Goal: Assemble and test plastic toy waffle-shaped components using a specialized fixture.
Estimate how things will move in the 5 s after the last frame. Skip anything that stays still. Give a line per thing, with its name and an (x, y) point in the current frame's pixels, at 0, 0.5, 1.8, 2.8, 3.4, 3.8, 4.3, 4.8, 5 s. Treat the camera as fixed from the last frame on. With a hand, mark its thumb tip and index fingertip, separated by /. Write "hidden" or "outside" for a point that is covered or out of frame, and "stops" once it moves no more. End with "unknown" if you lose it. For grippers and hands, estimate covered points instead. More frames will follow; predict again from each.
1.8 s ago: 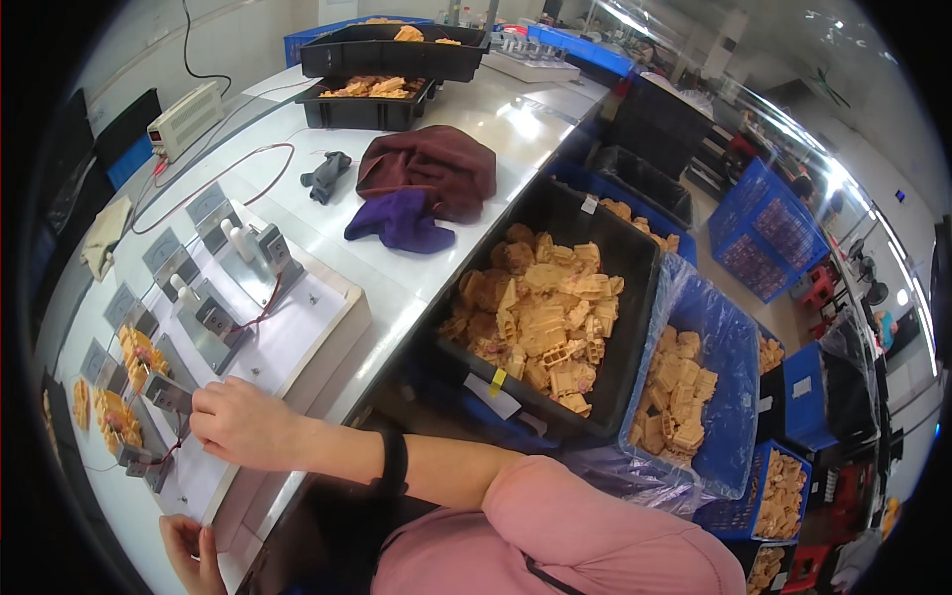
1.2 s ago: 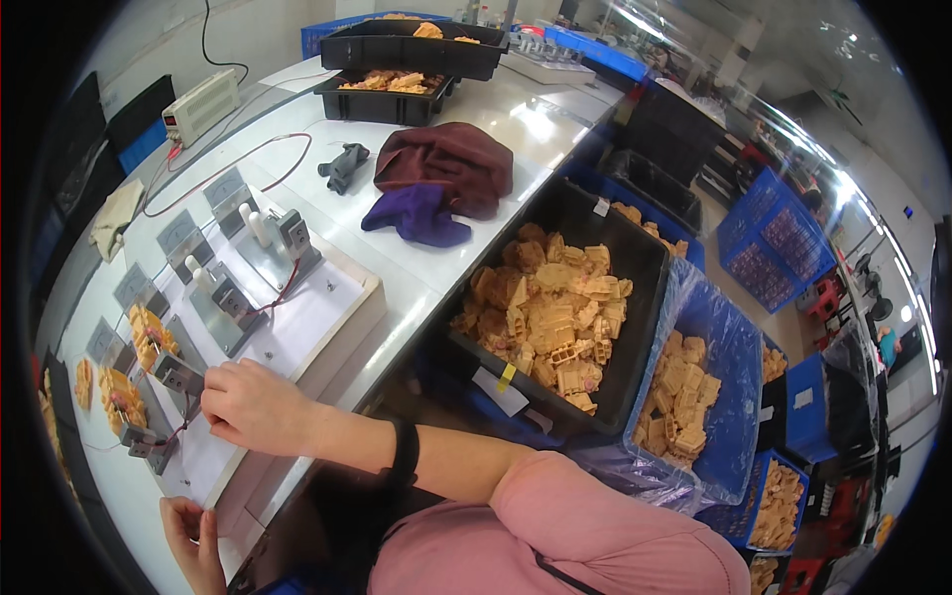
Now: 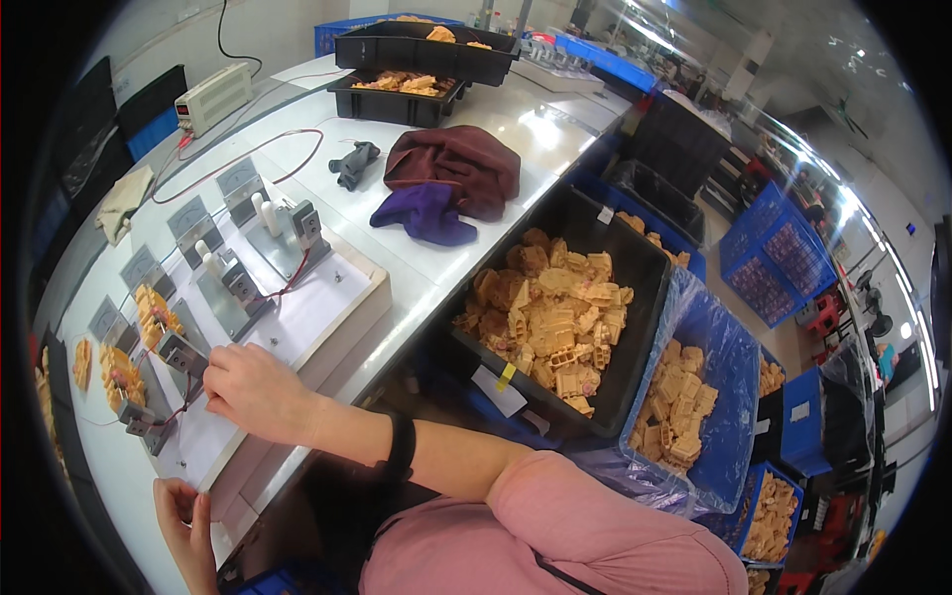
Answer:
tan plastic toy gearbox: (121, 378) (121, 378) (121, 378) (121, 378) (108, 369) (263, 392) (665, 211) hidden hidden
left hand: (199, 495)/(189, 498) (182, 476)/(174, 463) (191, 461)/(188, 461) (157, 457)/(152, 441) (108, 362)/(90, 342) (244, 416)/(229, 354) (210, 454)/(187, 390) (182, 502)/(172, 490) (201, 485)/(194, 474)
right hand: (215, 406)/(221, 397) (215, 405)/(224, 396) (231, 395)/(239, 386) (187, 448)/(166, 414) (164, 470)/(137, 434) (261, 395)/(247, 360) (662, 220)/(681, 220) (475, 245)/(469, 236) (407, 310)/(393, 304)

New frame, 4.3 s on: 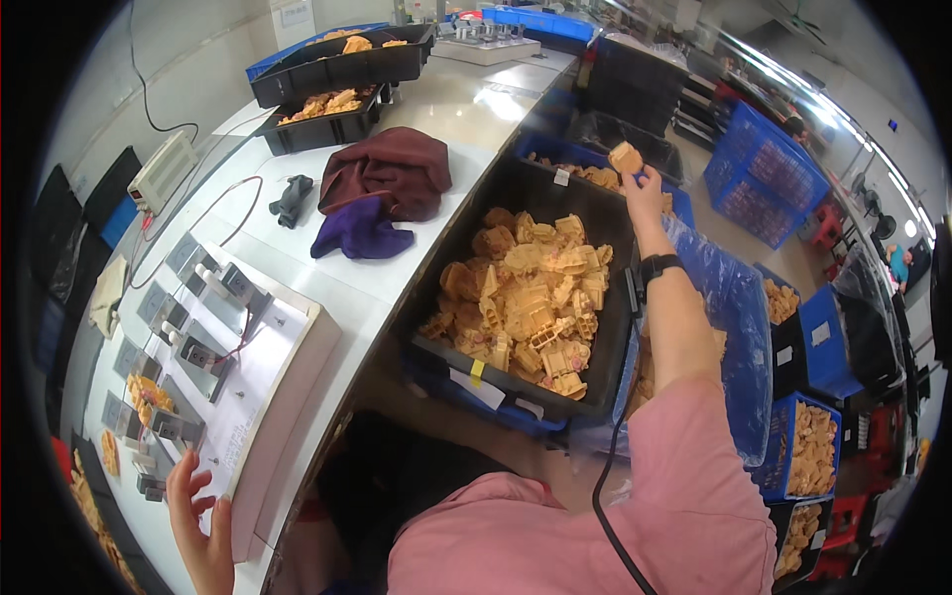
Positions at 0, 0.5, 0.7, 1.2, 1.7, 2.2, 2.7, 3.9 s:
left hand: (217, 503)/(185, 453) (212, 550)/(202, 541) (221, 531)/(213, 523) stops
right hand: (622, 169)/(646, 164) (409, 250)/(403, 242) (342, 338)/(331, 335) (230, 449)/(222, 443) (235, 445)/(229, 440) (234, 447)/(229, 445) (233, 447)/(228, 443) (230, 438)/(228, 431)

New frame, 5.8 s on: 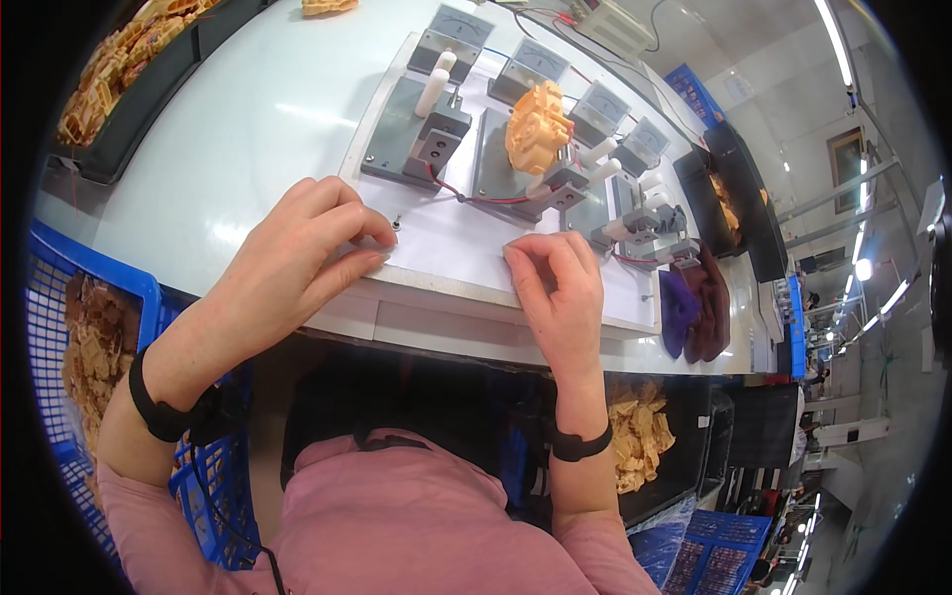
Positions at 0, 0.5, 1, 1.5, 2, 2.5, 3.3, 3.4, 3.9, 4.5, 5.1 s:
left hand: (363, 261)/(374, 246) (364, 260)/(375, 246) (363, 260)/(374, 245) (361, 259)/(373, 244) (362, 258)/(374, 244) (361, 258)/(374, 245) (361, 258)/(376, 244) (361, 257)/(375, 243) (358, 254)/(370, 239) (342, 204)/(367, 166) (515, 105)/(537, 102)

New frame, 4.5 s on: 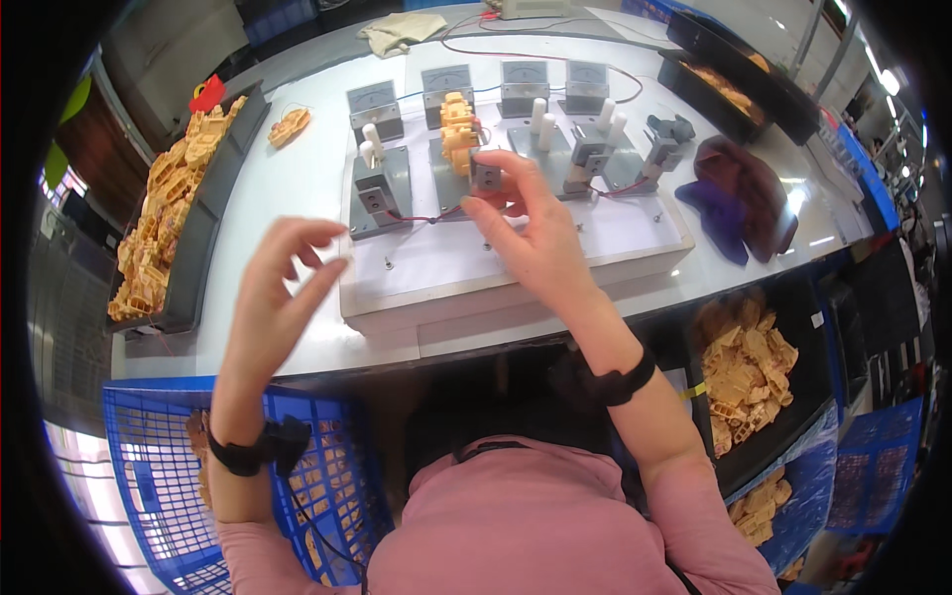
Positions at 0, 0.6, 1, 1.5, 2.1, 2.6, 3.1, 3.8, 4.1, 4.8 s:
tan plastic toy gearbox: (458, 132) (456, 131) (599, 285) hidden hidden hidden hidden hidden hidden hidden
tan plastic toy gearbox: hidden hidden hidden hidden hidden hidden (213, 405) (321, 227) (325, 203) (370, 124)
left hand: (339, 269)/(341, 236) (432, 130)/(446, 117) (556, 308)/(632, 246) (194, 339)/(196, 319) (336, 524)/(319, 522) (350, 495)/(328, 480) (192, 447)/(195, 412) (240, 231)/(272, 236) (261, 199)/(294, 206) (361, 103)/(336, 89)
right hand: (470, 206)/(485, 162) (449, 206)/(459, 183) (562, 311)/(623, 232) (771, 323)/(772, 312) (672, 259)/(684, 240) (579, 269)/(582, 252) (542, 217)/(533, 171) (398, 235)/(401, 183) (390, 250)/(390, 204) unknown

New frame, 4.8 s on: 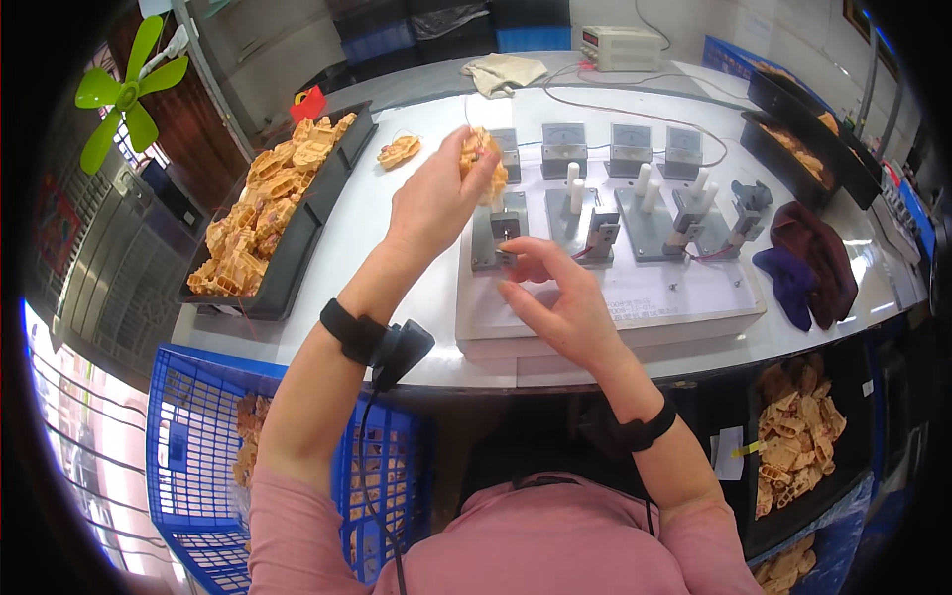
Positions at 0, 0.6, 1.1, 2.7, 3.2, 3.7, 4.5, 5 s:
tan plastic toy gearbox: (482, 164) (491, 179) (497, 188) stops
tan plastic toy gearbox: hidden hidden hidden hidden hidden hidden (219, 382) (448, 185)
left hand: (495, 150)/(464, 130) (499, 181)/(480, 164) (493, 199)/(497, 160) (344, 565)/(343, 563) (382, 467)/(384, 473) (362, 459)/(369, 466) (233, 429)/(234, 384) (424, 247)/(465, 172)

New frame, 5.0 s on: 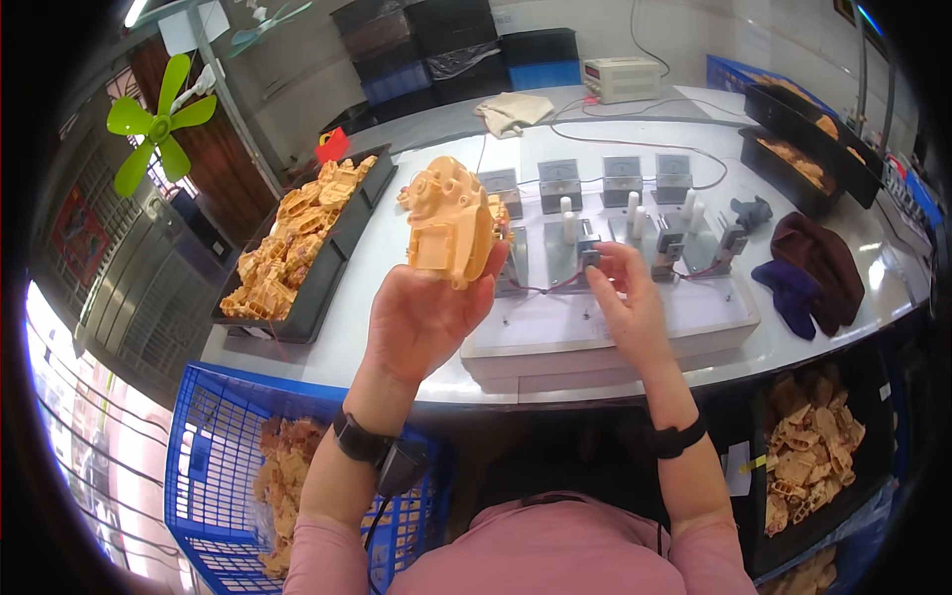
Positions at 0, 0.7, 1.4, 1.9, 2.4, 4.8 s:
tan plastic toy gearbox: (448, 222) (452, 185) (447, 205) (453, 219) (510, 168) (572, 217)
left hand: (428, 272)/(463, 210) (424, 207)/(452, 185) (434, 218)/(445, 192) (439, 244)/(432, 187) (497, 178)/(510, 148) unknown
right hand: (592, 273)/(598, 248) (591, 279)/(596, 249) (589, 280)/(595, 246) (585, 281)/(590, 267) (579, 283)/(586, 268) (588, 270)/(594, 255)

